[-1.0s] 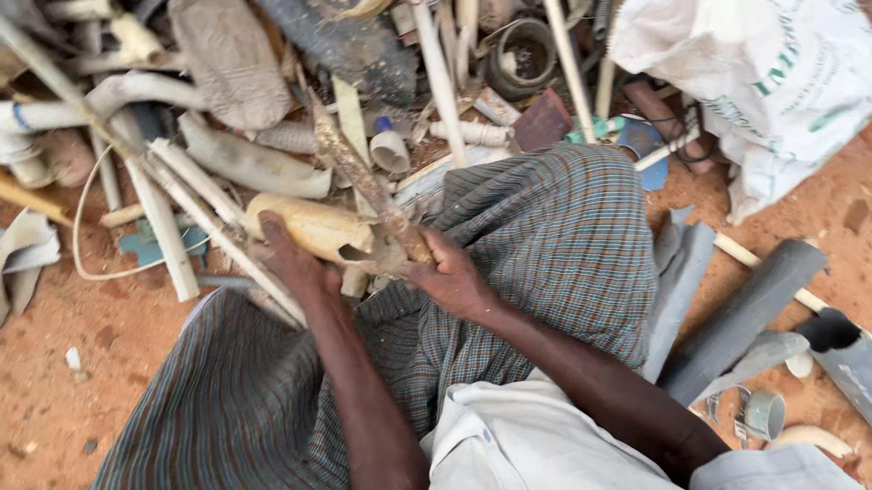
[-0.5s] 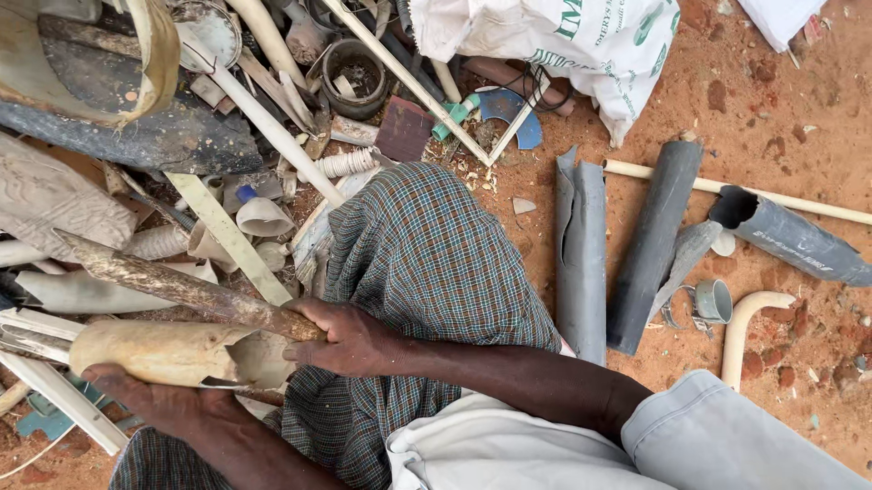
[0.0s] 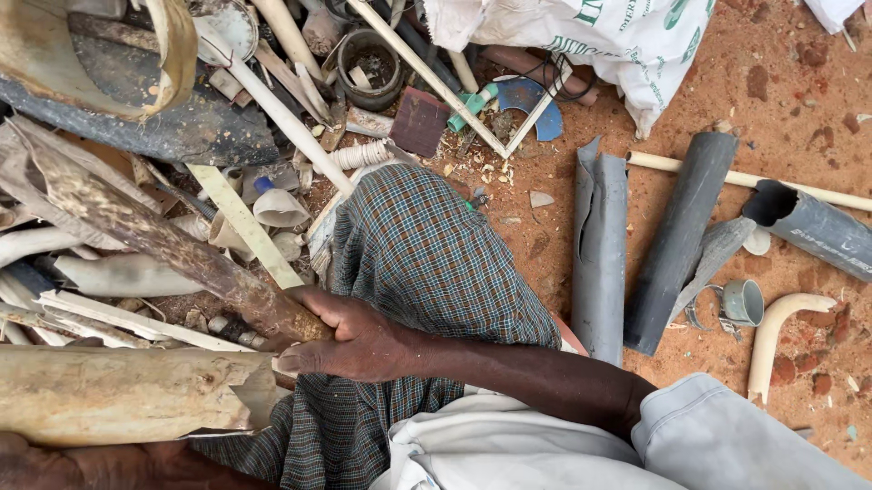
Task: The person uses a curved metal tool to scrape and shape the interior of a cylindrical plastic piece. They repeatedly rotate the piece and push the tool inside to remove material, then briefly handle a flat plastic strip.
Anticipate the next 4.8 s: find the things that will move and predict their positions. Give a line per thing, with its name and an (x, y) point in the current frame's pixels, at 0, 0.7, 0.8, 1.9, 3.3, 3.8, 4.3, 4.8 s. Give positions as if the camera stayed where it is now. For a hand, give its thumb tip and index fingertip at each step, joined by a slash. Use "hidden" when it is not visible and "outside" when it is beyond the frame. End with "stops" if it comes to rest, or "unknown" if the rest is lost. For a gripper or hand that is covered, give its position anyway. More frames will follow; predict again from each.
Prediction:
broken beige plastic pipe piece: (136, 395) (514, 156) (567, 162) (818, 283) (660, 286) (660, 286) (660, 286) hidden
rusty metal blade tool: (184, 253) (643, 88) (691, 102) hidden hidden hidden hidden hidden
flat pale green plastic strip: (247, 229) (247, 229) (247, 229) (247, 229) (249, 225) (140, 263) outside outside
left hand: (25, 387)/(10, 308) (412, 178)/(305, 130) (348, 184)/(258, 135) (52, 297)/(74, 279) (287, 294)/(285, 287) (224, 323)/(223, 309) (20, 373)/outside outside
right hand: (289, 360)/(269, 310) (596, 198)/(602, 160) (639, 191)/(644, 166) (849, 280)/outside (517, 267)/(512, 254) (511, 259)/(506, 251) (510, 246)/(506, 244) (519, 215)/(515, 219)

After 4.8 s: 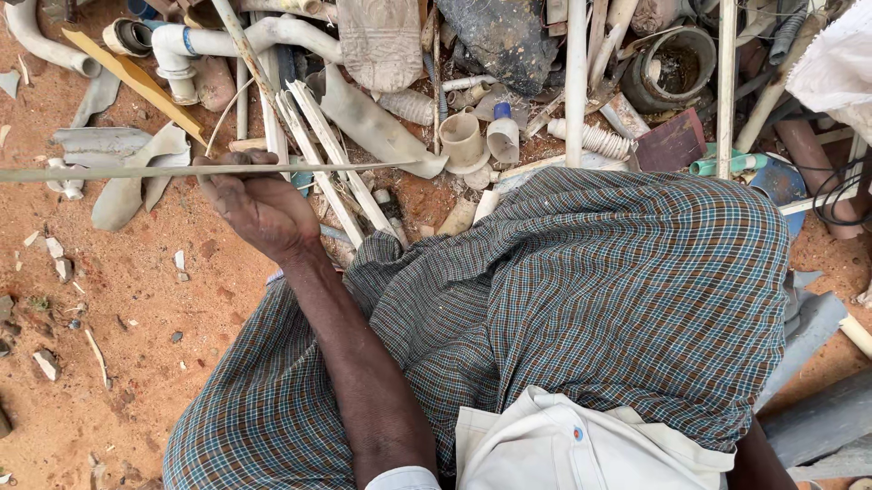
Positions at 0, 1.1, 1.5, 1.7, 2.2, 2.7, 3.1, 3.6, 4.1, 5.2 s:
rusty metal blade tool: hidden (419, 238) (334, 245) (427, 225) (421, 226) (418, 230) (432, 230) (398, 258) (477, 232) (465, 236)
flat pale green plastic strip: (184, 170) (148, 229) (169, 186) (168, 182) (190, 174) (189, 173) (184, 187) (170, 227) (182, 252) (226, 223)
left hand: (210, 180)/(192, 151) (196, 256)/(185, 209) (178, 258)/(165, 208) (170, 256)/(156, 208) (160, 258)/(144, 205) (161, 252)/(147, 204) (155, 271)/(154, 213) (180, 264)/(207, 225) (207, 265)/(210, 218) (271, 209)/(255, 171)
right hand: (712, 301)/(701, 302) (423, 272)/(429, 257) (388, 297)/(391, 279) (421, 263)/(427, 255) (423, 268)/(429, 257) (423, 273)/(431, 259) (430, 276)/(436, 273) (443, 302)/(442, 283) (505, 283)/(512, 253) (481, 291)/(484, 256)

